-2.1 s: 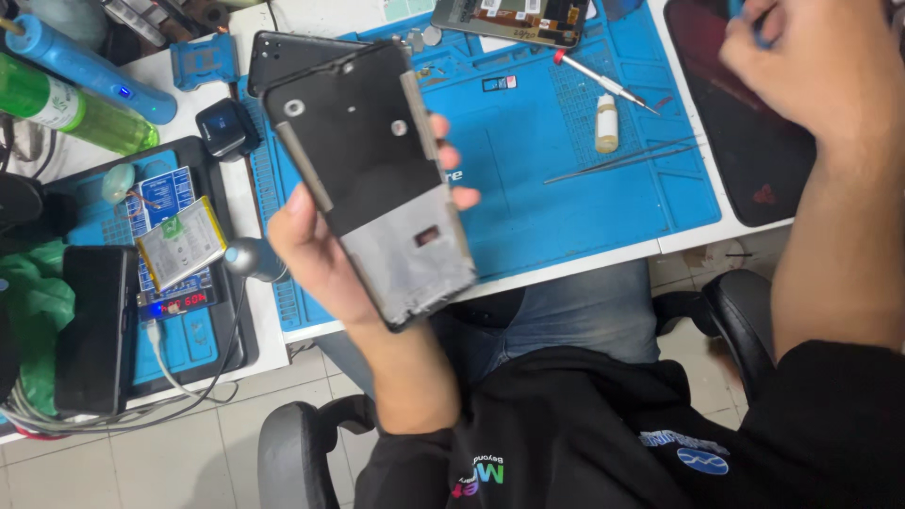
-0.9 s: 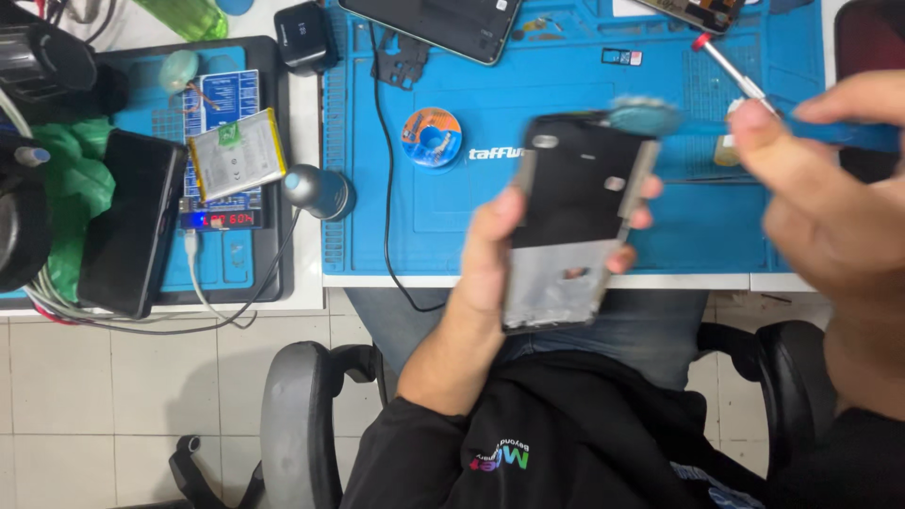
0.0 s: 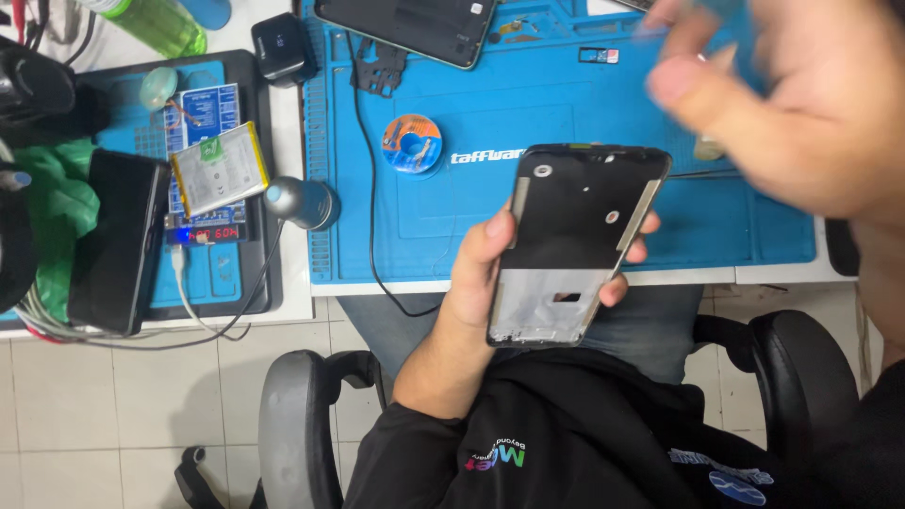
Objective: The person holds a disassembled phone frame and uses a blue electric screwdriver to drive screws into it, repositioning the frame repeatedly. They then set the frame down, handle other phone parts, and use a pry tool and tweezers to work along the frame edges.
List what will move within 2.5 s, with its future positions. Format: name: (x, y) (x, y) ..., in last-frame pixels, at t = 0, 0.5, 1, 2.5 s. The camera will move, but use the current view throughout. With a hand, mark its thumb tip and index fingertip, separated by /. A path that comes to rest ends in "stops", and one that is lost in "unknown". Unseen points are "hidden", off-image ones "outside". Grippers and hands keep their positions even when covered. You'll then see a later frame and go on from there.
black and silver phone frame: (573, 243) (575, 227) (568, 212) (483, 192)
blue toothbrush: (672, 28) (676, 58) hidden (557, 362)
left hand: (499, 205)/(607, 186) (498, 182)/(604, 176) (486, 175)/(591, 167) (406, 185)/(471, 115)
right hand: (696, 102)/(675, 87) (698, 140)/(701, 123) (699, 173)/(719, 157) (611, 315)/(580, 308)

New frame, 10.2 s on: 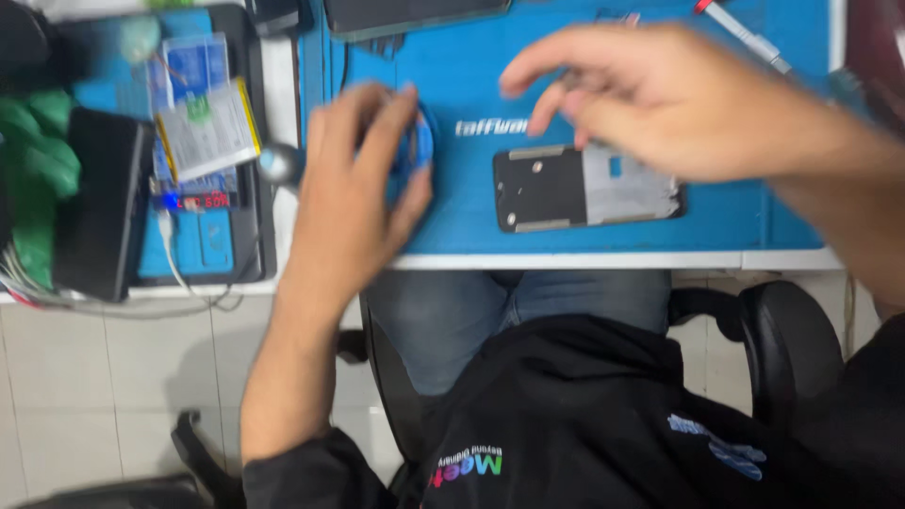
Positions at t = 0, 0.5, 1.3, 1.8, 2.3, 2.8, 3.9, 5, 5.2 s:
black and silver phone frame: (588, 187) (568, 186) (584, 162) (584, 160) (581, 159) (583, 161) (584, 163) (559, 166) (566, 156)
curved metal tweezers: (601, 129) (657, 145) (606, 218) (597, 219) (596, 229) (595, 237) (595, 225) (628, 181) (623, 199)
blue solder wire spool: (413, 144) (388, 106) stops
left hand: (424, 177)/(415, 100) (505, 258)/(503, 133) (516, 240)/(508, 135) (515, 240)/(509, 132) (514, 241)/(509, 132) (510, 243)/(509, 134) (511, 243)/(509, 137) (479, 212)/(491, 134) (525, 217)/(512, 182)
right hand: (569, 109)/(511, 89) (596, 168)/(569, 161) (552, 224)/(542, 204) (545, 227)/(533, 208) (543, 235)/(530, 218) (546, 238)/(532, 229) (546, 225)/(529, 218) (565, 205)/(563, 195) (561, 208)/(585, 187)

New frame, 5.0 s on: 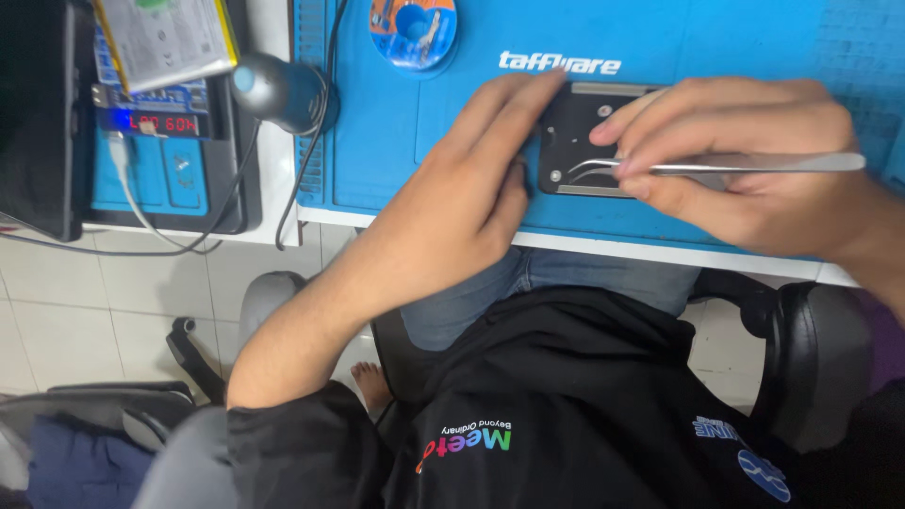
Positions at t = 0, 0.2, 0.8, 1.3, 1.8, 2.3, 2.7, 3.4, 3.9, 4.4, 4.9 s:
black and silver phone frame: (643, 139) (654, 126) (646, 140) (683, 165) (735, 111) (641, 217) (660, 228) (657, 228) (641, 220) (640, 220) (645, 213)
curved metal tweezers: (721, 165) (712, 190) (668, 134) (754, 158) (886, 130) (731, 159) (797, 213) (747, 216) (751, 206) (757, 210) (694, 265)
left hand: (516, 176)/(555, 78) (578, 196)/(570, 149) (382, 264)/(359, 270) (494, 306)/(455, 202) (553, 82)/outside (584, 69)/(702, 79) (605, 112)/(712, 121) (611, 99)/(754, 108) (600, 109)/(683, 134) (605, 99)/(707, 113) (589, 99)/(693, 115)
right hand: (626, 182)/(628, 170) (623, 187)/(666, 168) (624, 213)/(638, 124) (625, 234)/(712, 157) (707, 204)/(853, 111) (691, 134)/(693, 101) (724, 171)/(762, 169) (686, 197)/(700, 194) (702, 173)/(704, 169) (692, 175)/(686, 175) (637, 206)/(633, 210)

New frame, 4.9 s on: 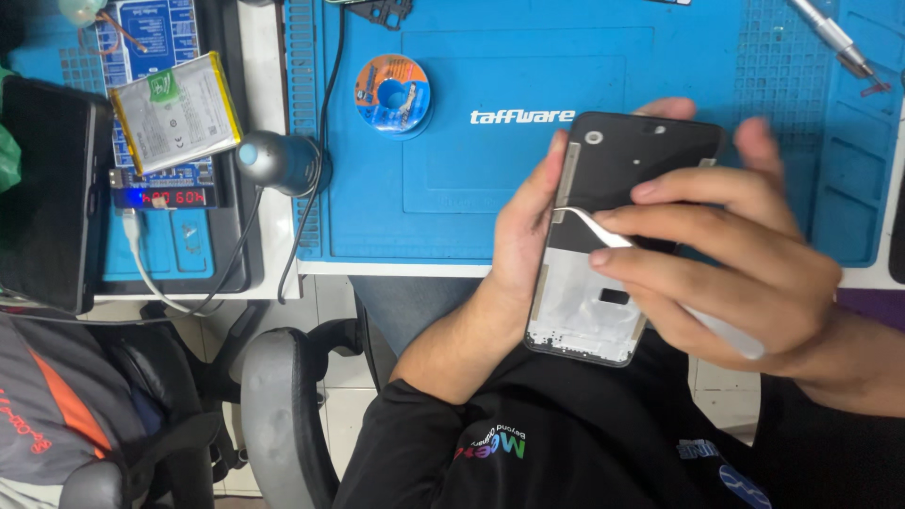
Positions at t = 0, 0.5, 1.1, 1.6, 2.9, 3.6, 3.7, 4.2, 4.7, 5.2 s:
black and silver phone frame: (615, 240) (613, 249) (606, 229) (620, 211) (625, 215) (640, 230) (625, 246) (625, 246) (630, 214) (622, 208)
curved metal tweezers: (662, 283) (712, 236) (652, 287) (675, 285) (693, 238) (671, 315) (710, 255) (710, 249) (689, 309) (677, 380)
left hand: (552, 146)/(643, 153) (559, 138)/(675, 131) (542, 126)/(650, 111) (551, 125)/(653, 95) (559, 127)/(653, 129) (560, 142)/(659, 136) (568, 140)/(670, 139) (563, 145)/(664, 125) (558, 142)/(646, 134) (555, 151)/(655, 138)
right hand: (605, 235)/(601, 239) (645, 245)/(638, 245) (599, 247)/(598, 246) (630, 270)/(618, 276) (658, 257)/(649, 260) (658, 271)/(648, 282) (651, 262)/(635, 269) (643, 274)/(631, 266) (640, 291)/(639, 290) (629, 348)/(616, 352)

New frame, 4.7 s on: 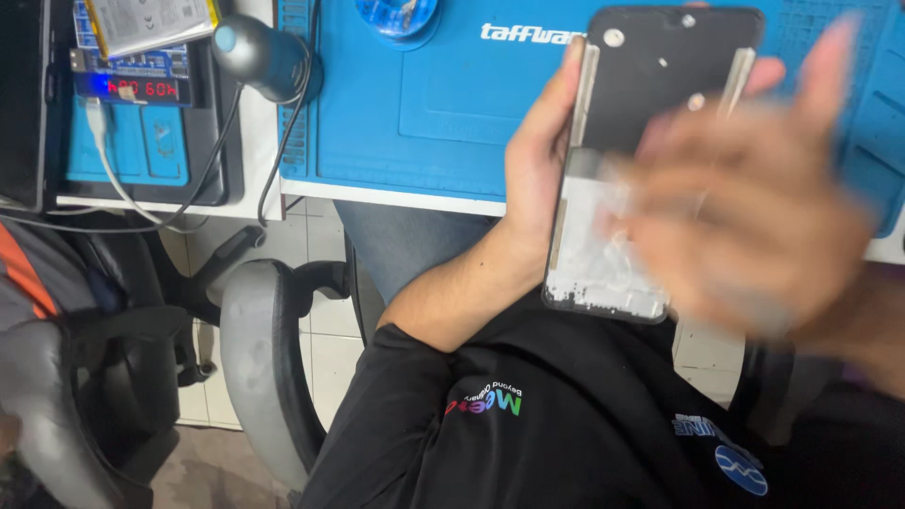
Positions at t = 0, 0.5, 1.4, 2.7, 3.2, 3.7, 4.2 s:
curved metal tweezers: (693, 262) (670, 334) (691, 245) (681, 306) (679, 325) (670, 334) (674, 331)
left hand: (575, 71)/(674, 67) (571, 81)/(684, 68) (589, 64)/(692, 44) (558, 69)/(658, 80) (564, 50)/(671, 62) (556, 49)/(685, 42) (584, 81)/(696, 68)
right hand: (642, 242)/(643, 238) (623, 300)/(609, 302) (616, 276)/(618, 288) (638, 313)/(613, 312) (624, 326)/(615, 315) (610, 306)/(595, 304) (616, 292)/(585, 282)

